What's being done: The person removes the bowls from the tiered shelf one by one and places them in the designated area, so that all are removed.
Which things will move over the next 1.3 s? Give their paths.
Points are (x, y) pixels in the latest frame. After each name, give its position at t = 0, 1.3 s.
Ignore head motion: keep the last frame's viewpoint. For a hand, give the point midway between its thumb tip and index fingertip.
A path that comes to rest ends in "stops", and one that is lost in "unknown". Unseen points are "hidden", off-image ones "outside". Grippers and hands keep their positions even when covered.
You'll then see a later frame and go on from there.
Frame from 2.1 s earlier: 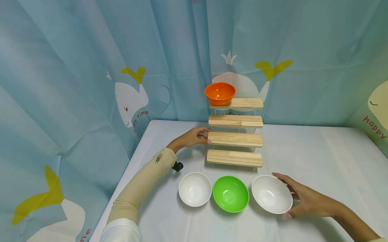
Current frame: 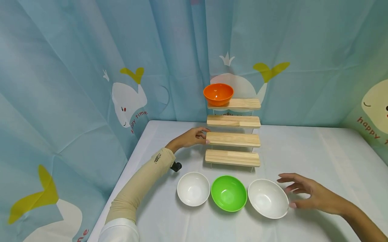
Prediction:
right hand: (292, 189) (265, 108)

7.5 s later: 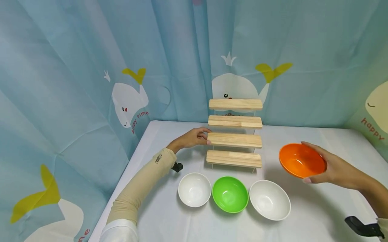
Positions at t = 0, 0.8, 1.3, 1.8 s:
orange bowl: (302, 161) (314, 194) (315, 203) (315, 205)
right hand: (311, 160) (323, 193) (324, 200) (326, 202)

